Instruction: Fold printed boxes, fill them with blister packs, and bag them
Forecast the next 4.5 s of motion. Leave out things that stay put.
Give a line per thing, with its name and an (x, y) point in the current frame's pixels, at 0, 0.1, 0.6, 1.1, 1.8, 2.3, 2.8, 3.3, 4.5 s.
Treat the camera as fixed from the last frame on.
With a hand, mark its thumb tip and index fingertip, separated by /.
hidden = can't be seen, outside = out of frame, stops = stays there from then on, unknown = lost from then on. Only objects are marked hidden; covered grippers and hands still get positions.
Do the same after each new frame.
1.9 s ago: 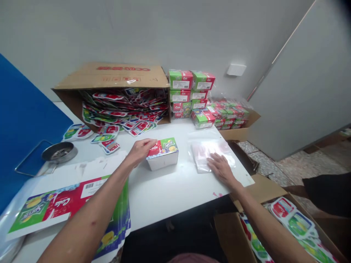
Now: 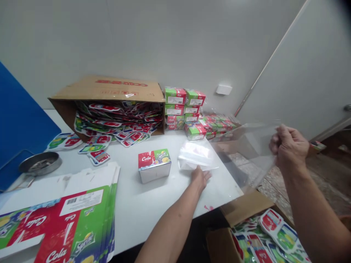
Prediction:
clear plastic bag: (247, 155) (251, 154) (233, 173) (209, 188) (185, 182) (179, 185) (174, 190) (173, 194) (164, 260)
left hand: (199, 161)/(201, 164) (201, 160)/(204, 167) (219, 171)/(202, 142) (193, 148)/(190, 147) (175, 164)/(169, 170) (161, 157)/(158, 173) (156, 160)/(159, 159) (148, 189)/(147, 200) (138, 215)/(135, 227)
right hand: (279, 126)/(277, 131) (273, 126)/(271, 130) (232, 140)/(231, 149) unknown

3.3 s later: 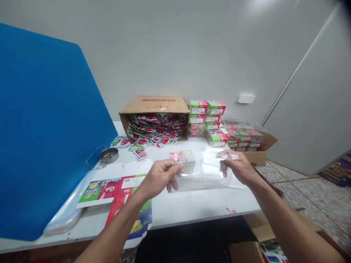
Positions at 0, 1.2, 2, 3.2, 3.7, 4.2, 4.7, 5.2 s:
clear plastic bag: (200, 168) (194, 218) (184, 180) (184, 175) (186, 167) (185, 165) (183, 160) (182, 160)
left hand: (183, 166)/(181, 176) (175, 187)/(172, 197) (170, 160)/(169, 163) (170, 153)/(168, 159) (169, 161)/(167, 167) (165, 164)/(165, 160) (174, 153)/(175, 151) (179, 169)/(175, 155)
right hand: (221, 157)/(218, 160) (209, 176)/(210, 184) (193, 152)/(194, 155) (189, 149)/(192, 153) unknown

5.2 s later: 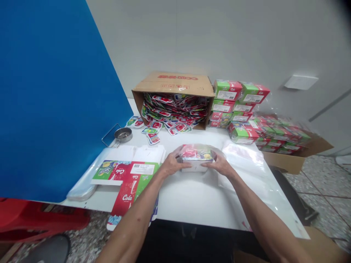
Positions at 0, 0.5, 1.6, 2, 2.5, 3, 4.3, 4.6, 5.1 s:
red and green Cola/Sprite box: (196, 157) (195, 158) (196, 156) (196, 157) (196, 157) (197, 184) (197, 186) (198, 189) (198, 194)
clear plastic bag: (196, 156) (195, 157) (196, 156) (196, 157) (196, 157) (197, 186) (197, 184) (198, 187) (199, 192)
left hand: (191, 167)/(188, 149) (191, 166)/(189, 149) (191, 169)/(186, 146) (191, 169)/(186, 149) (191, 170)/(187, 151) (174, 175)/(175, 168) (180, 180)/(184, 181) (182, 170)/(185, 174) (182, 174)/(185, 177)
right hand: (203, 166)/(203, 148) (206, 164)/(205, 146) (205, 169)/(205, 146) (203, 169)/(202, 150) (201, 170)/(201, 153) (223, 180)/(219, 168) (222, 181)/(219, 181) (223, 173)/(221, 178) (232, 177)/(231, 181)

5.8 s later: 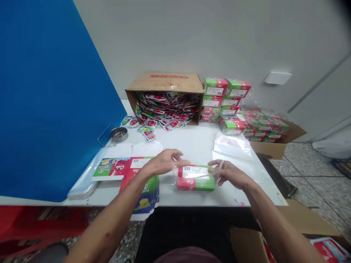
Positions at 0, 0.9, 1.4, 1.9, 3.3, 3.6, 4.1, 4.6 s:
red and green Cola/Sprite box: (196, 178) (197, 177) (202, 173) (201, 174) (203, 172) (202, 171) stops
clear plastic bag: (196, 176) (198, 175) (203, 173) (202, 173) (203, 172) (202, 171) stops
left hand: (185, 162)/(184, 157) (182, 163)/(183, 166) (190, 160)/(193, 156) (193, 160)/(195, 160) (196, 159)/(198, 161) (195, 143)/(198, 149) (187, 171)/(189, 170) (182, 164)/(184, 166)
right hand: (211, 170)/(209, 168) (216, 178)/(208, 164) (222, 171)/(220, 164) (214, 172)/(214, 162) (218, 165)/(223, 178) (239, 167)/(224, 166) (222, 171)/(222, 173) (226, 165)/(223, 170)

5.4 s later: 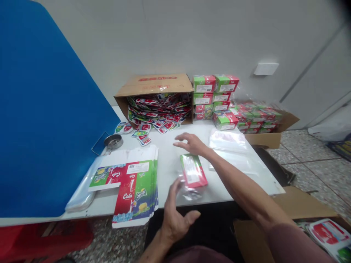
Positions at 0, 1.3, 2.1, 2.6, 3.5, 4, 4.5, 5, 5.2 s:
clear plastic bag: (192, 178) (191, 167) (190, 168) (191, 166) (189, 168) (189, 166) (192, 163) (193, 166) (195, 167)
right hand: (177, 142)/(179, 140) (218, 167)/(228, 152) (193, 147)/(194, 148) (182, 151)/(182, 150) (176, 149)/(176, 150) (212, 117)/(207, 120) unknown

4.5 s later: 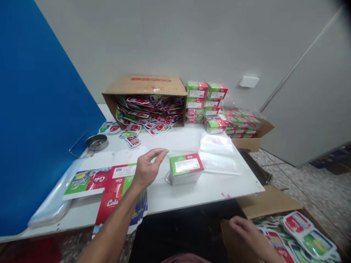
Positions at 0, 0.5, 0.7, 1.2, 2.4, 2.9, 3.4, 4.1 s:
red and green Cola/Sprite box: (186, 168) (186, 168) (186, 168) (186, 168) (186, 167) (183, 165) (184, 188) (177, 175)
clear plastic bag: (185, 165) (186, 168) (188, 168) (189, 173) (186, 168) (182, 167) (184, 190) (175, 176)
left hand: (166, 154)/(168, 153) (163, 163)/(164, 159) (163, 166)/(163, 162) (173, 179)/(164, 177) (170, 173)/(170, 175) (169, 164)/(170, 160) (169, 176)/(155, 172) unknown

